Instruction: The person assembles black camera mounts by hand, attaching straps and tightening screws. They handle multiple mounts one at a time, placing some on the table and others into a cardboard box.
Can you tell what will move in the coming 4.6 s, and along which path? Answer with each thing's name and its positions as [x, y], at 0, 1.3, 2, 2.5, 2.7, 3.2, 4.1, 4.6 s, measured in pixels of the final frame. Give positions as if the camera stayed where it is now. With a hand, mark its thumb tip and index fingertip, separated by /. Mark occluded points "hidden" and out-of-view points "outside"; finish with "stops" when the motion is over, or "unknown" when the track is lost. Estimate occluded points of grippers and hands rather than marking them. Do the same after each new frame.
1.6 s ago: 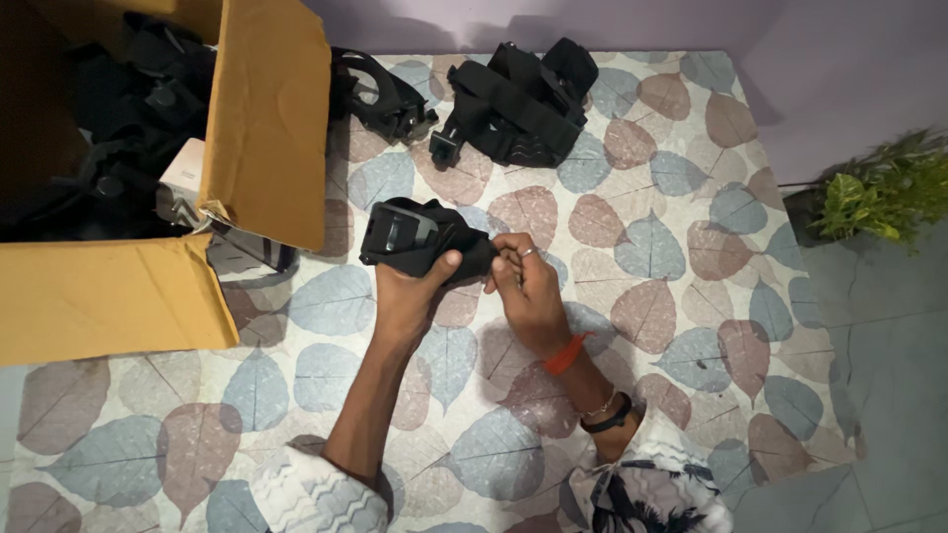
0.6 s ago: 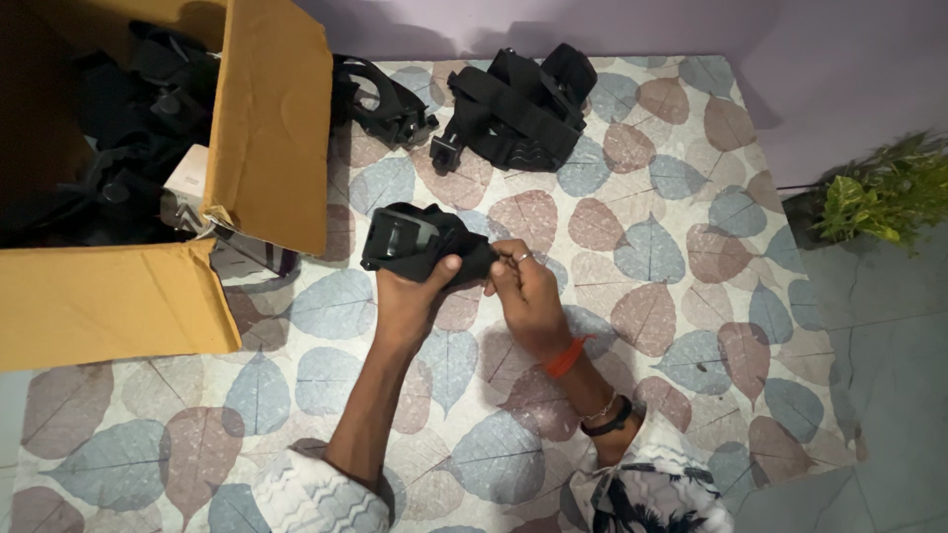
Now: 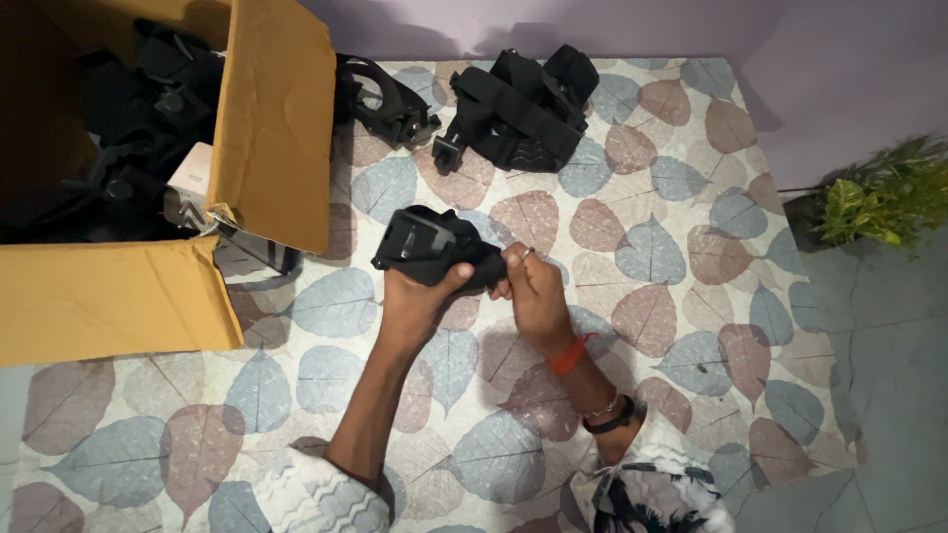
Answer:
black camera mount with strap: [437, 249] [431, 244] [439, 243] [445, 228] [428, 193] [266, 82] [67, 37] [67, 37]
left hand: [472, 267]/[456, 241] [462, 261]/[450, 235] [471, 267]/[462, 237] [465, 254]/[444, 216] [431, 244]/[381, 189] [270, 165]/[162, 99] [143, 158]/[74, 85] [394, 224]/[398, 155]
right hand: [508, 248]/[493, 269] [504, 255]/[488, 262] [477, 279]/[495, 212] [474, 260]/[476, 213] [454, 236]/[458, 189] [299, 138]/[302, 73] [115, 123]/[40, 45] [401, 146]/[384, 97]

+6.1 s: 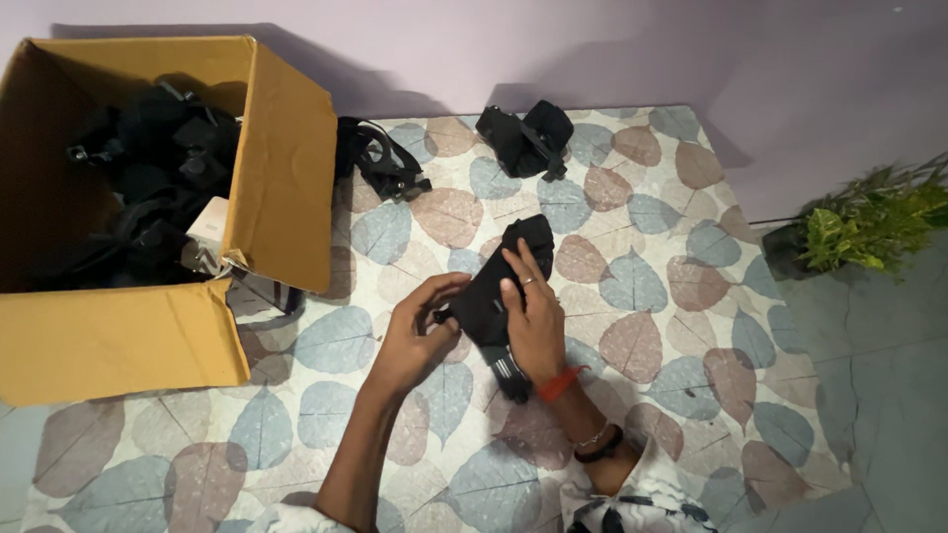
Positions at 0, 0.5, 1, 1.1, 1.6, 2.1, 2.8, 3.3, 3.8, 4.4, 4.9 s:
black camera mount with strap: [490, 298] [488, 304] [476, 324] [477, 323] [487, 316] [479, 312] stops
left hand: [459, 325]/[469, 276] [476, 325]/[476, 296] [462, 308]/[457, 285] [462, 310]/[459, 286] [492, 322]/[474, 273] [484, 315]/[461, 281] [478, 314]/[465, 276] [480, 315]/[465, 280] [479, 315]/[465, 284] stops
right hand: [506, 279]/[506, 251] [504, 286]/[495, 256] [480, 318]/[483, 272] [470, 328]/[472, 281] [502, 297]/[506, 278] [503, 294]/[493, 276] [506, 298]/[506, 281] [505, 299]/[506, 286] [521, 291]/[505, 283] [505, 301]/[502, 290] [514, 300]/[511, 284]

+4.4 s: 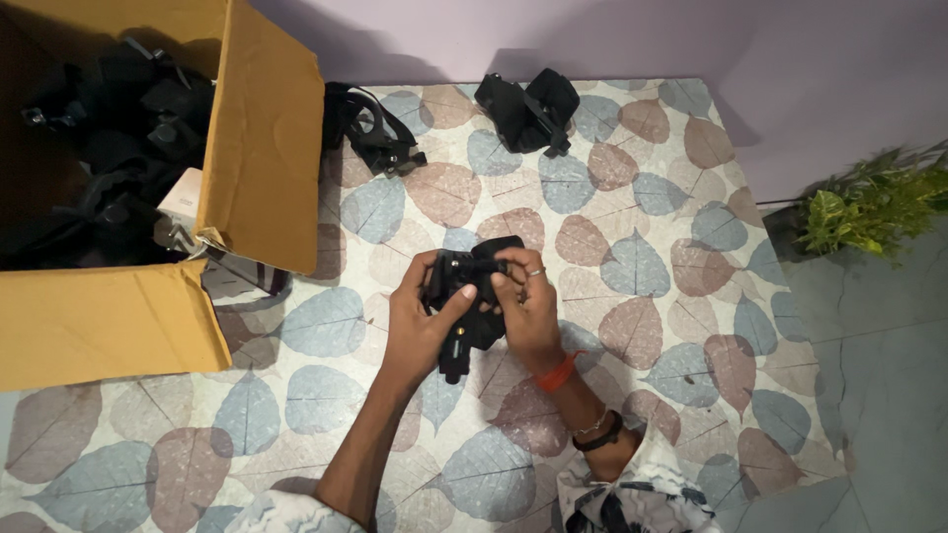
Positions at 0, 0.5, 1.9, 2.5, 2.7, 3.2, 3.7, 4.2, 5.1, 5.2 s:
black camera mount with strap: [471, 293] [471, 291] [471, 293] [475, 296] [475, 294] [430, 272] [447, 272] [431, 274] [437, 273] [439, 270]
left hand: [471, 291]/[459, 264] [472, 290]/[460, 263] [475, 293]/[461, 266] [481, 297]/[464, 263] [476, 291]/[460, 261] [386, 253]/[369, 252] [434, 276]/[419, 227] [422, 279]/[410, 231] [430, 279]/[425, 235] [437, 282]/[426, 237]
right hand: [500, 276]/[497, 264] [509, 275]/[506, 258] [506, 269]/[495, 267] [512, 265]/[497, 275] [507, 270]/[500, 260] [448, 340]/[461, 286] [503, 279]/[502, 254] [486, 288]/[488, 269] [506, 274]/[503, 267] [510, 268]/[503, 269]

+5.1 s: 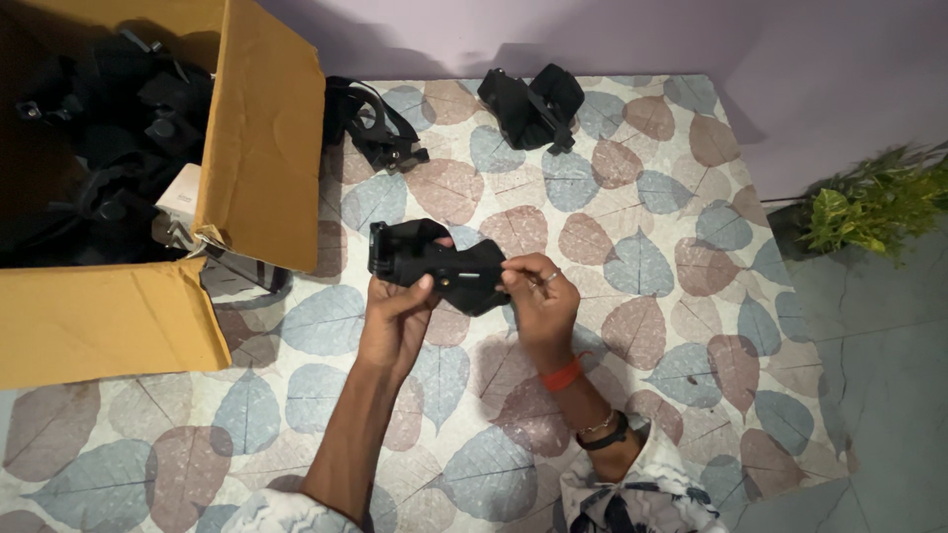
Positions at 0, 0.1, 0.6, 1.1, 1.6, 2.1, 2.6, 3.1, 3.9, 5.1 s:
left hand: [433, 277]/[427, 233] [440, 280]/[429, 235] [432, 274]/[422, 233] [428, 273]/[420, 234] [420, 268]/[417, 233] [419, 266]/[417, 233] [422, 263]/[419, 231] stops
right hand: [508, 273]/[506, 265] [513, 267]/[506, 267] [499, 276]/[499, 264] [498, 282]/[504, 264] [496, 285]/[511, 250] [501, 277]/[511, 248] [491, 281]/[494, 264] [489, 274]/[487, 265] [495, 264]/[484, 273] [495, 261]/[484, 271]

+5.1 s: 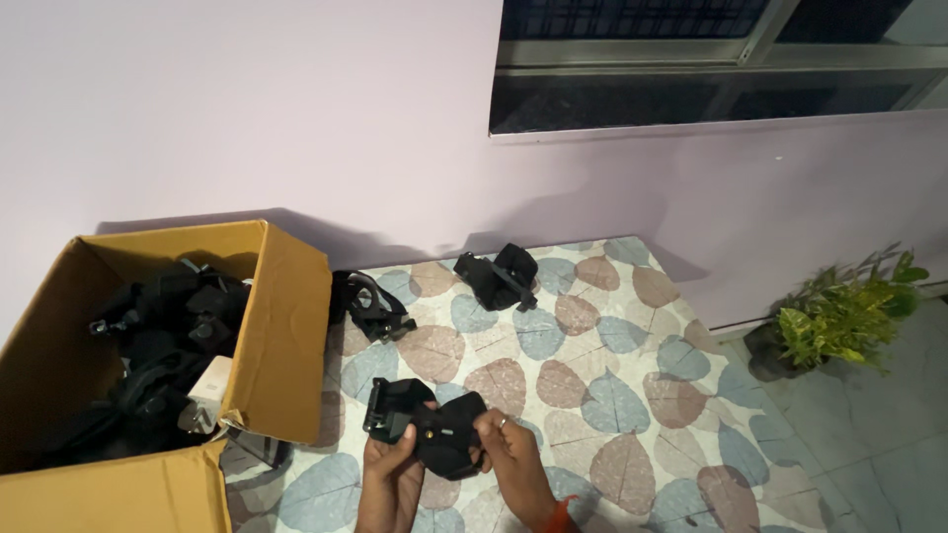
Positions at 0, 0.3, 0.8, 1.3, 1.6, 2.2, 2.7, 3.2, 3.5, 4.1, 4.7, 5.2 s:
right hand: [478, 421]/[471, 431] [476, 422]/[469, 437] [475, 447]/[478, 440] [470, 461]/[482, 446] [476, 454]/[481, 443] [480, 449]/[479, 435] [489, 439]/[476, 446] [479, 439]/[474, 461] [479, 437]/[474, 457] [480, 438]/[473, 457] [484, 436]/[475, 455] [477, 448]/[472, 454]

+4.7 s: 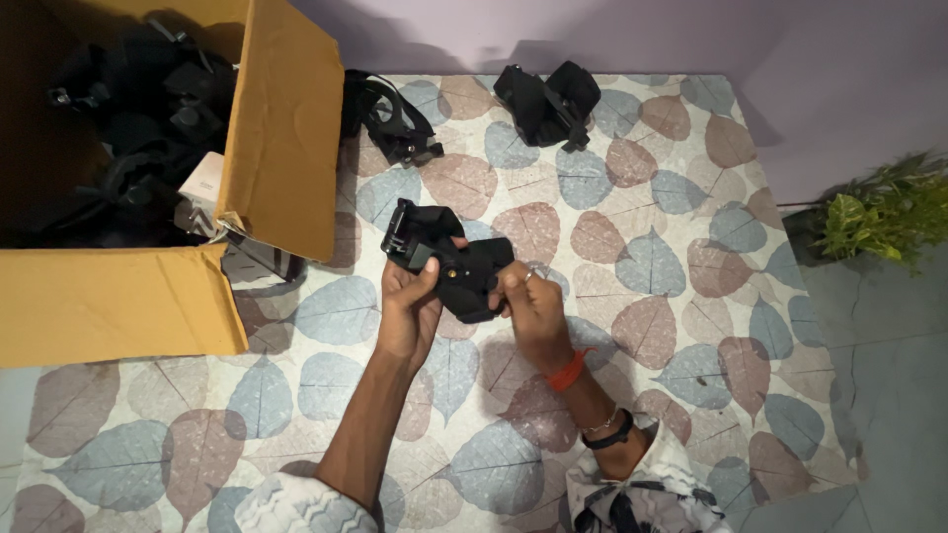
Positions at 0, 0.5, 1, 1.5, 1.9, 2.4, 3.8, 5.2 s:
black camera mount with strap: [449, 262] [448, 262] [448, 261] [448, 260] [450, 262] [450, 261] [480, 293] [467, 256]
left hand: [436, 258]/[435, 230] [435, 258]/[436, 229] [434, 256]/[435, 228] [434, 254]/[436, 226] [439, 257]/[436, 226] [440, 256]/[437, 227] [452, 268]/[468, 225] [459, 269]/[464, 242]
right hand: [506, 271]/[492, 288] [497, 282]/[489, 288] [496, 284]/[495, 276] [506, 276]/[495, 279] [504, 276]/[492, 294] [497, 283]/[496, 280] [482, 307]/[488, 249] [497, 290]/[498, 237]

